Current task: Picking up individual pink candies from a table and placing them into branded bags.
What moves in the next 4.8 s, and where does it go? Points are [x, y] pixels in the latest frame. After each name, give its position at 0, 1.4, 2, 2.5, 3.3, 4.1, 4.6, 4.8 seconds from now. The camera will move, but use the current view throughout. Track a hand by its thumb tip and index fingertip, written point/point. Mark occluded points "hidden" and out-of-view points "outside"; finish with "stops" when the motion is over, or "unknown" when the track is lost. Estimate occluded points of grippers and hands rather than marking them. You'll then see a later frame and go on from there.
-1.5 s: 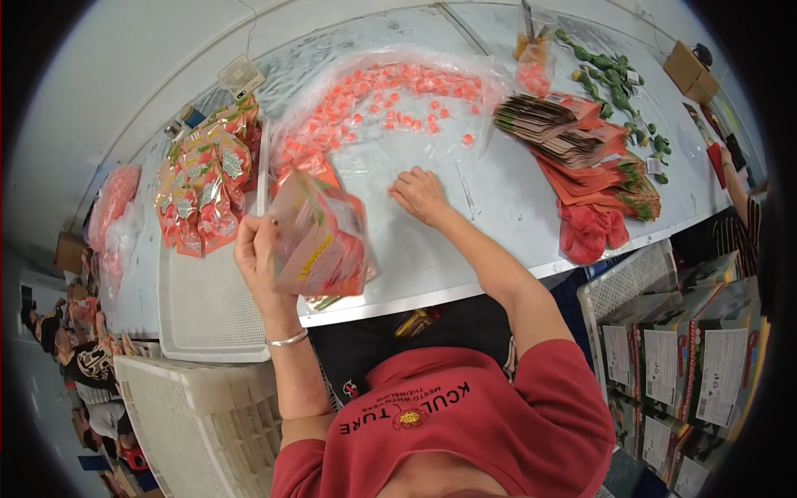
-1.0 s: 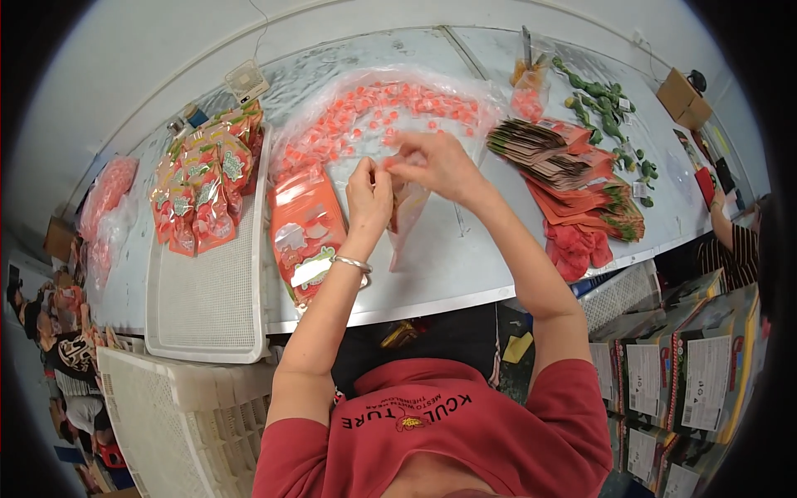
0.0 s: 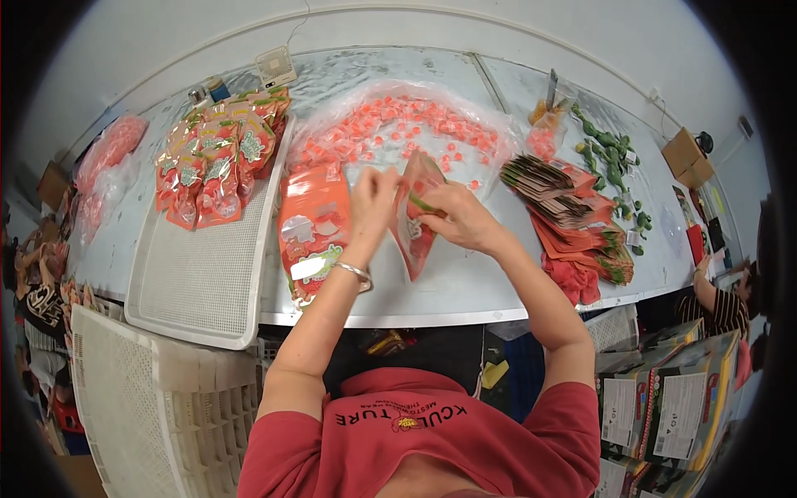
pink branded candy pouch: [417, 218] [373, 252] [377, 280] [373, 290] [409, 278] [422, 272] [312, 191] [210, 159]
left hand: [391, 170]/[387, 187] [357, 226]/[370, 223] [380, 252]/[382, 242] [370, 250]/[371, 241] [388, 256]/[387, 248] [408, 245]/[405, 244] [294, 157]/[296, 146] [194, 141]/[152, 135]
right hand: [422, 222]/[423, 210] [411, 237]/[412, 225] [415, 255]/[414, 247] [398, 249]/[397, 239] [428, 251]/[425, 245] [453, 238]/[457, 233] [354, 158]/[348, 148] [250, 127]/[245, 116]

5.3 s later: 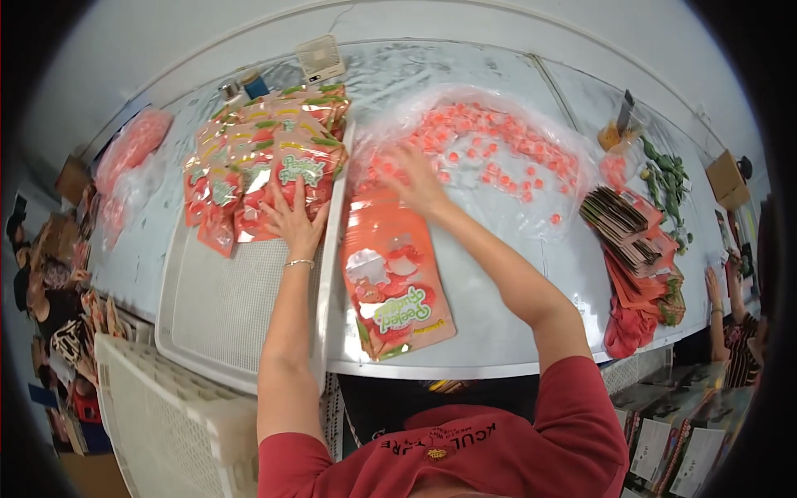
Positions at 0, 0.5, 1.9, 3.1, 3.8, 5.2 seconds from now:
pink branded candy pouch: [395, 293] [395, 293] [395, 293] [395, 293] [406, 270] [418, 282]
clear plastic bag of pink candies: [476, 143] [476, 143] [497, 156] [514, 167] stops
handful of wrapped pink candies: hidden hidden hidden [518, 250] [557, 280] [557, 280]
left hand: [329, 205]/[300, 178] [328, 192]/[296, 166] [438, 258]/[426, 221] [424, 251]/[413, 227] [423, 291]/[414, 294] [420, 246]/[415, 243]
right hand: [381, 175]/[388, 143] [423, 184]/[426, 163] [503, 112]/[503, 112] [501, 250]/[507, 225] [476, 282]/[482, 259] [426, 308]/[430, 290]

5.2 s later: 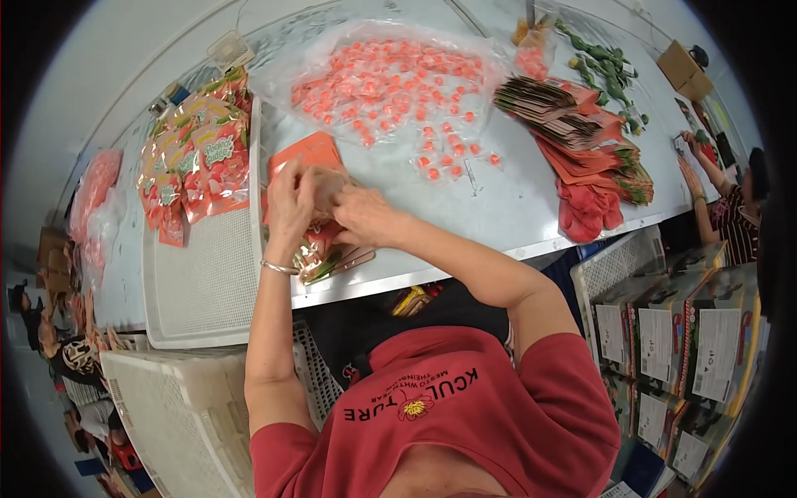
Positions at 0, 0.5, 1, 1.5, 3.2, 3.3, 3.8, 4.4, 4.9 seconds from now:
pink branded candy pouch: [319, 205] [321, 204] [309, 204] [352, 140] [396, 121] [402, 125] [326, 140] [337, 185] [328, 197]
handful of wrapped pink candies: [438, 159] [418, 178] [425, 190] [433, 168] hidden hidden hidden hidden hidden
left hand: [311, 175]/[308, 174] [304, 188]/[301, 199] [286, 187]/[284, 205] [316, 122]/[323, 139] [372, 97]/[376, 109] [378, 95]/[380, 107] [286, 110]/[292, 125] [279, 150]/[284, 171] [267, 163]/[273, 182]
right hand: [341, 230]/[339, 212] [410, 181]/[410, 169] [454, 172]/[453, 165] [426, 167]/[434, 165] [401, 155]/[387, 129] [411, 157]/[396, 131] [408, 105]/[406, 96] [457, 146]/[455, 137] [475, 153]/[472, 144]

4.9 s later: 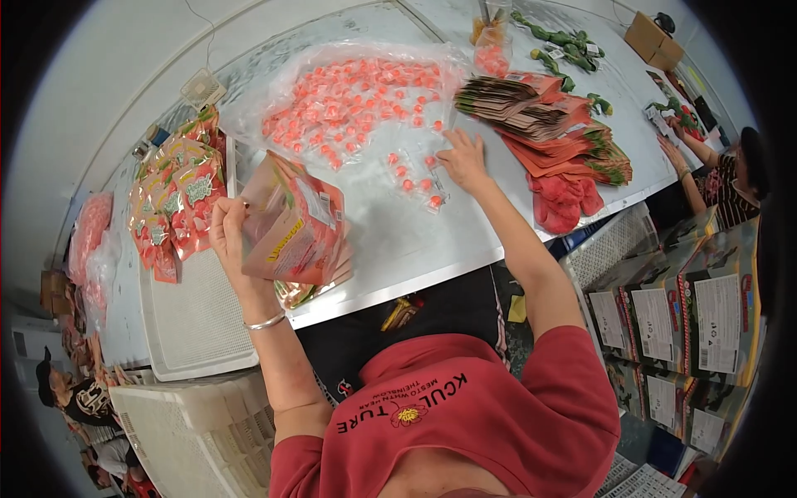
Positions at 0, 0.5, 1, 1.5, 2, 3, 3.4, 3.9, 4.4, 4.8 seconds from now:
pink branded candy pouch: [294, 224] [302, 206] [389, 177] [372, 157] [298, 139] [279, 226] [295, 240] [295, 243] [287, 234] [306, 202]
handful of wrapped pink candies: [416, 181] [401, 180] [399, 73] hidden hidden hidden hidden hidden hidden hidden
left hand: [234, 200]/[242, 217] [239, 179]/[247, 194] [361, 136]/[363, 147] [350, 133]/[350, 143] [257, 125]/[264, 130] [206, 227]/[214, 234] [225, 235]/[232, 240] [217, 237]/[224, 252] [216, 225]/[225, 236] [246, 181]/[253, 192]
right hand: [445, 160]/[441, 152] [386, 192]/[385, 172] [403, 68]/[396, 68] [394, 204]/[377, 164] [322, 143]/[304, 126] [521, 240]/[500, 270] [572, 458]/[564, 480] [416, 161]/[409, 150] [403, 173]/[400, 149] [385, 163]/[387, 156]

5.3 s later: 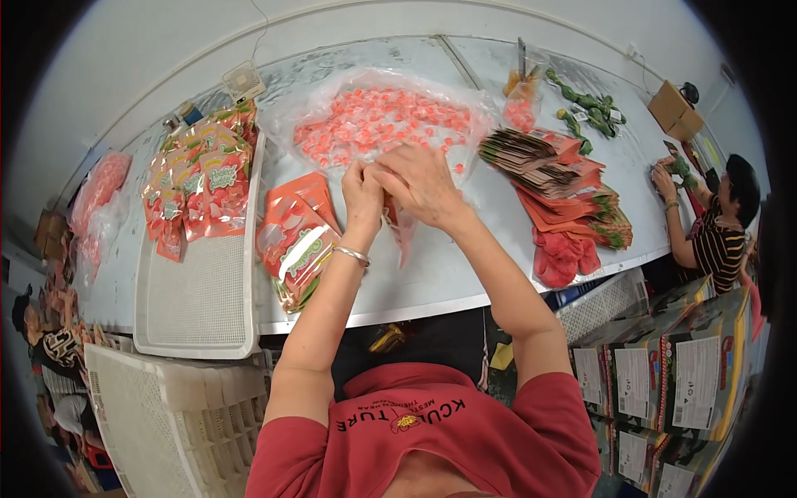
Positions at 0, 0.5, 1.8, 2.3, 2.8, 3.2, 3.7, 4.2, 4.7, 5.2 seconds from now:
pink branded candy pouch: [398, 222] [385, 199] [350, 251] [349, 267] [341, 257] [281, 259] [183, 210] [205, 200] [206, 208] [206, 208]
left hand: [373, 164]/[377, 177] [370, 163]/[372, 176] [347, 213]/[363, 210] [361, 232]/[362, 220] [335, 220]/[340, 216] [288, 223]/[299, 219] [231, 217]/[173, 218] [248, 214]/[207, 201] [317, 266]/[302, 249] [310, 261]/[302, 264]
right hand: [385, 168]/[384, 160] [392, 209]/[393, 195] [404, 227]/[403, 215] [383, 234]/[391, 228] [374, 229]/[382, 219] [358, 217]/[365, 216] [200, 173]/[196, 164] [359, 142]/[367, 129] [396, 222]/[403, 192] [334, 254]/[322, 239]

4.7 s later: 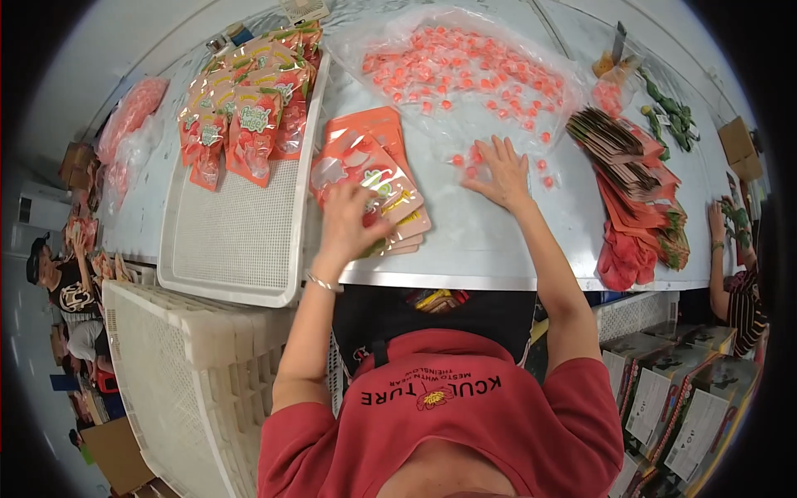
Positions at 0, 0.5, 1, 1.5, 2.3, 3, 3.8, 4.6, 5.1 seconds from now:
pink branded candy pouch: [370, 189] [373, 185] [373, 197] [381, 202] [400, 210] [382, 205] [381, 208] [361, 191] [481, 139]
handful of wrapped pink candies: [471, 162] [475, 166] [475, 166] [475, 166] [475, 166] [475, 166] [475, 166] [460, 173] [525, 120]
left hand: [379, 212]/[366, 191] [373, 206]/[364, 208] [378, 193]/[376, 204] [378, 180]/[374, 186] [374, 180]/[372, 185] [345, 195]/[345, 208] [342, 204]/[340, 218] [318, 183]/[319, 196] [450, 130]/[442, 135]
right hand: [471, 178]/[483, 147] [406, 205]/[397, 187] [398, 202]/[396, 197] [407, 202]/[402, 193] [452, 212]/[447, 192] [509, 181]/[514, 173] [497, 182]/[514, 162] [453, 174]/[453, 149] [539, 90]/[521, 90]

